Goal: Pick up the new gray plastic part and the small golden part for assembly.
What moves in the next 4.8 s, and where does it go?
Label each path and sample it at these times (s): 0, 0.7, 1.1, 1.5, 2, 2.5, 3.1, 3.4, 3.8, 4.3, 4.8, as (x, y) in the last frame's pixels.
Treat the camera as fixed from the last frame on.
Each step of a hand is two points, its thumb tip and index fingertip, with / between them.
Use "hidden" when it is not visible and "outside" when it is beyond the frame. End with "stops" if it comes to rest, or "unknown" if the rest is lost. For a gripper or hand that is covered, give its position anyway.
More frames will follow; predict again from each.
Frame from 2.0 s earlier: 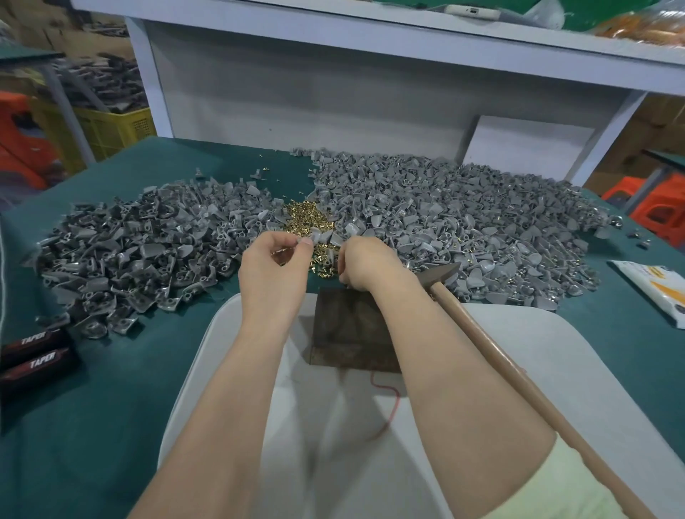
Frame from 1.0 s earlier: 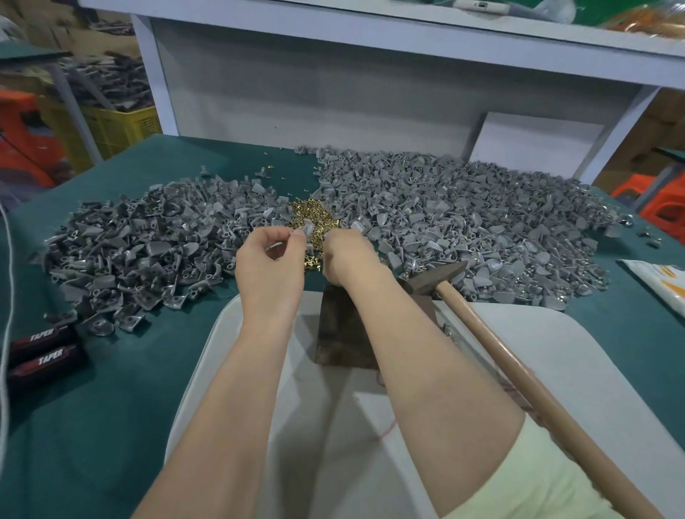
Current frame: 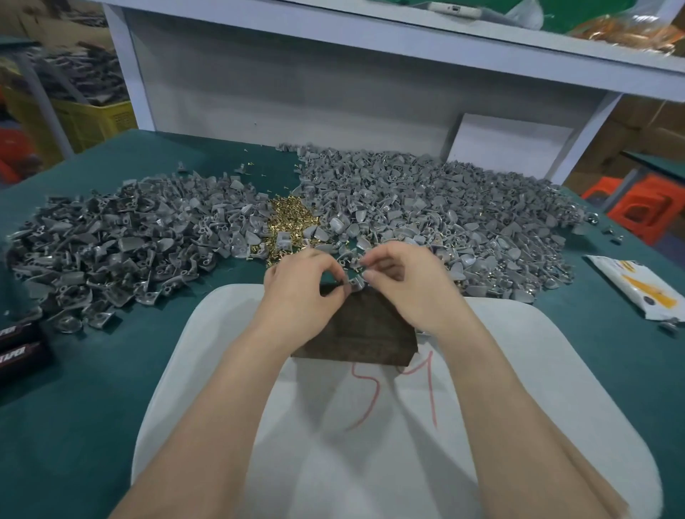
wooden-handled hammer: (578, 460) (578, 460) (578, 460) (578, 460) (578, 460) (578, 460) (578, 460) (578, 460) (578, 460) (578, 460) (431, 294)
tiny golden rivet: (363, 268) (354, 276) (354, 277) (354, 278) hidden hidden hidden hidden hidden hidden hidden
right hand: (363, 274)/(356, 266) (355, 272)/(351, 274) (357, 268)/(349, 259) (355, 278)/(351, 274) (355, 268)/(352, 270) (356, 263)/(351, 263) (358, 275)/(354, 278) (356, 269)/(353, 273) (357, 272)/(351, 276) (356, 270)/(352, 274) (423, 298)/(439, 322)

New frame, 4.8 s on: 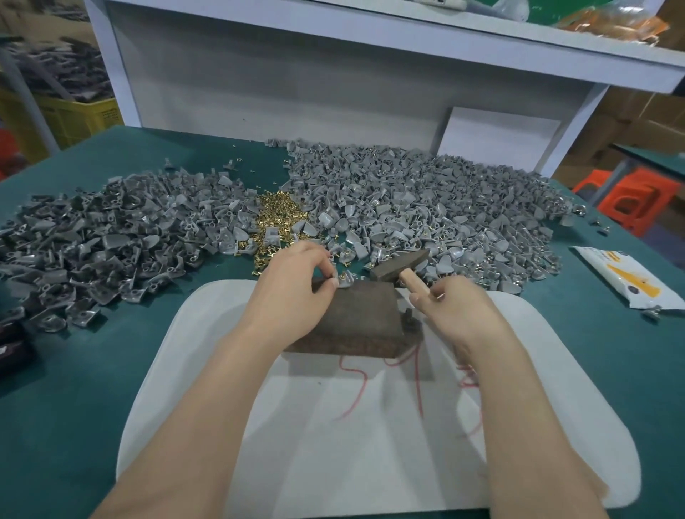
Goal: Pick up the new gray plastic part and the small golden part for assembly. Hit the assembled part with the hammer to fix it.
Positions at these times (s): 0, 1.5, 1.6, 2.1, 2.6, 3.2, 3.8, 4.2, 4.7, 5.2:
wooden-handled hammer: (417, 286) (411, 249) (425, 255) (488, 358) stops
small gray plastic part: (345, 279) (336, 275) (334, 276) (327, 260) hidden hidden hidden hidden hidden hidden
small gray plastic part: hidden hidden hidden hidden hidden (212, 213) (211, 220) (241, 228) (233, 216) (346, 278)
left hand: (333, 275)/(333, 280) (329, 275)/(326, 279) (328, 272)/(325, 276) (328, 258)/(328, 256) (165, 216)/(152, 197) (212, 227)/(201, 211) (211, 225)/(205, 206) (229, 223)/(219, 223) (236, 222)/(229, 211) (362, 282)/(340, 282)
right hand: (411, 291)/(428, 314) (405, 260)/(400, 218) (420, 264)/(419, 242) (327, 254)/(320, 255) (227, 246)/(208, 242) (241, 207)/(228, 208) (231, 232)/(237, 239) (256, 229)/(248, 222) (256, 250)/(270, 255) (382, 252)/(376, 245)

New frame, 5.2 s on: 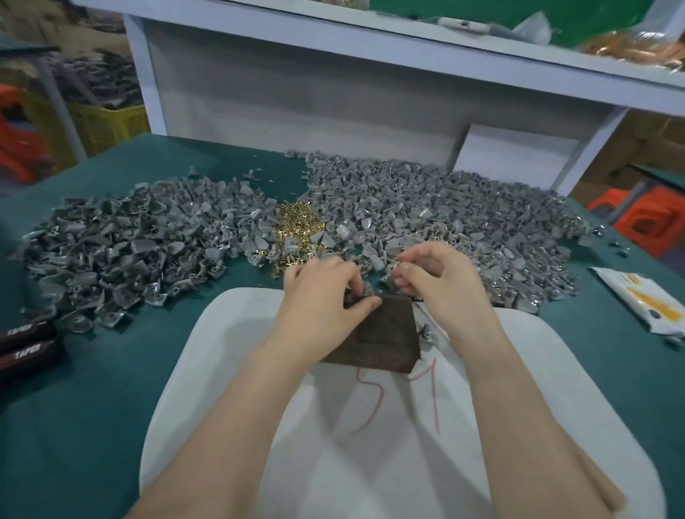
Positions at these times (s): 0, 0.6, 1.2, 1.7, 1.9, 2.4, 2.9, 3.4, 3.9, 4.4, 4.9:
wooden-handled hammer: (594, 473) (594, 473) (594, 473) (594, 473) (594, 473) (594, 473) (594, 473) (594, 473) (454, 270) (439, 288) (413, 251)
small gray plastic part: (366, 291) (373, 303) (365, 296) (364, 295) (364, 295) (368, 295) (364, 294) (370, 295) (356, 288) stops
tiny golden rivet: (395, 264) (381, 282) (368, 290) hidden hidden hidden hidden hidden hidden hidden hidden
left hand: (381, 296)/(359, 295) (367, 295)/(375, 289) (363, 297)/(362, 297) (360, 296)/(359, 299) (359, 295)/(357, 299) (361, 295)/(359, 299) (360, 294)/(359, 299) (360, 295)/(359, 300) (350, 292)/(347, 293) stops
right hand: (402, 267)/(397, 260) (379, 281)/(377, 280) (371, 287)/(366, 289) (368, 288)/(369, 291) (369, 288)/(369, 293) (375, 286)/(363, 278) (369, 290)/(365, 289) (383, 282)/(378, 269) (435, 277)/(441, 264) (403, 268)/(391, 233) (408, 257)/(399, 225)

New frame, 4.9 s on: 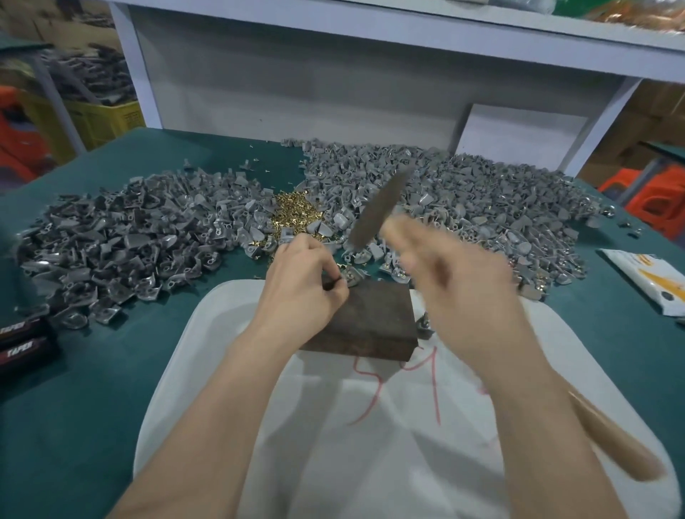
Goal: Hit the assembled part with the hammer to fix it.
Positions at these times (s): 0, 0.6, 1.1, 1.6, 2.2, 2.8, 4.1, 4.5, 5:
wooden-handled hammer: (401, 233) (417, 253) (417, 268) (411, 270) (400, 279) (399, 278) (383, 255) (385, 253) (413, 264)
small gray plastic part: (351, 275) (357, 278) (331, 264) (332, 271) (330, 270) (329, 271) (367, 284) (370, 284) (340, 270)
left hand: (341, 281)/(337, 283) (353, 278)/(348, 280) (326, 262)/(329, 256) (326, 269)/(327, 264) (326, 268)/(326, 264) (322, 267)/(323, 264) (360, 289)/(366, 287) (363, 289)/(369, 288) (331, 270)/(333, 267)
right hand: (402, 242)/(393, 209) (413, 266)/(385, 252) (403, 275)/(387, 238) (387, 266)/(371, 233) (378, 276)/(361, 243) (380, 276)/(364, 247) (369, 288)/(365, 286) (371, 288)/(370, 291) (402, 270)/(389, 230)

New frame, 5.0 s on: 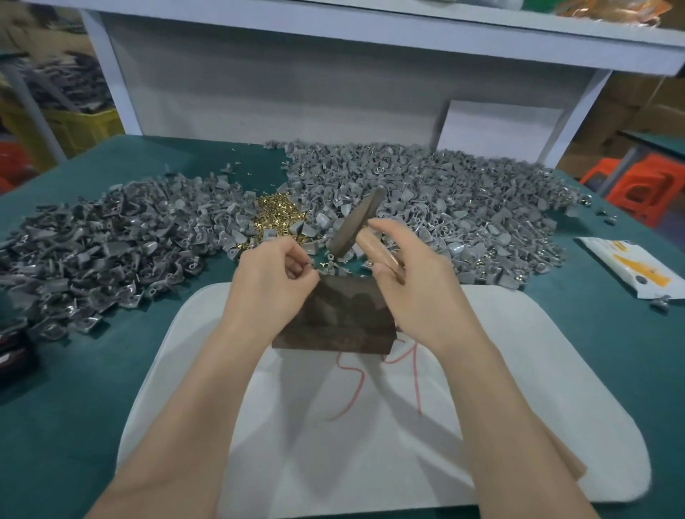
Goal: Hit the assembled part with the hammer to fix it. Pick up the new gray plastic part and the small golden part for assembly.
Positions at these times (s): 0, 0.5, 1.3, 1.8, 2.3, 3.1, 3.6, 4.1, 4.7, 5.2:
wooden-handled hammer: (385, 259) (359, 281) (350, 259) (381, 254) (372, 261) (405, 249) (431, 322) stops
small gray plastic part: (320, 269) (310, 269) (313, 267) (309, 267) (314, 267) (337, 258) hidden hidden hidden hidden
small gray plastic part: hidden hidden hidden hidden hidden hidden hidden hidden (259, 229) (248, 217)
left hand: (311, 269)/(312, 266) (306, 267)/(306, 263) (306, 265)/(308, 262) (305, 264)/(304, 261) (308, 265)/(310, 262) (333, 263)/(334, 258) (256, 214)/(249, 194) (200, 224)/(184, 202) (253, 220)/(256, 222) (238, 213)/(240, 213)
right hand: (380, 266)/(365, 227) (356, 282)/(330, 247) (361, 271)/(333, 228) (380, 259)/(365, 219) (370, 267)/(355, 225) (384, 245)/(390, 227) (312, 213)/(309, 182) (233, 229)/(227, 232) (273, 228)/(256, 223) (276, 253)/(274, 254)

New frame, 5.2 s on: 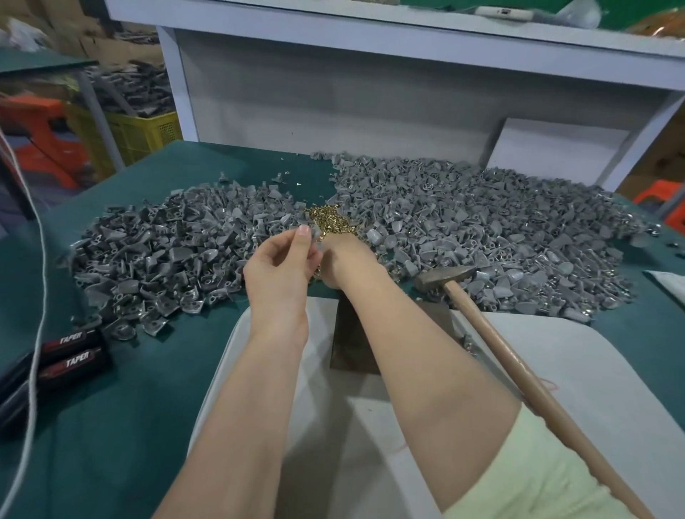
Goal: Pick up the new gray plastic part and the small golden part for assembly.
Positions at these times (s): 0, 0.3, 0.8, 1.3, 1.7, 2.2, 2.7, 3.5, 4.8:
wooden-handled hammer: (510, 360) (510, 360) (510, 360) (510, 360) (510, 360) (510, 360) (510, 360) (510, 360) (489, 313)
small gray plastic part: (315, 233) (319, 231) (402, 296) (400, 299) (398, 299) (404, 301) (399, 298) (400, 298) (392, 300)
tiny golden rivet: hidden hidden (424, 273) (405, 293) (402, 294) hidden hidden hidden hidden
left hand: (305, 229)/(308, 229) (311, 234)/(311, 228) (397, 293)/(403, 291) (399, 296)/(399, 295) (396, 295)/(399, 295) (398, 295)/(398, 298) (395, 294)/(397, 296) (395, 296)/(396, 299) (390, 297)/(383, 305)
right hand: (328, 267)/(327, 268) (333, 267)/(331, 265) (428, 276)/(426, 273) (400, 292)/(403, 295) (403, 292)/(401, 297) (416, 297)/(404, 283) (403, 290)/(399, 295) (404, 294)/(406, 299) (441, 302)/(423, 265)

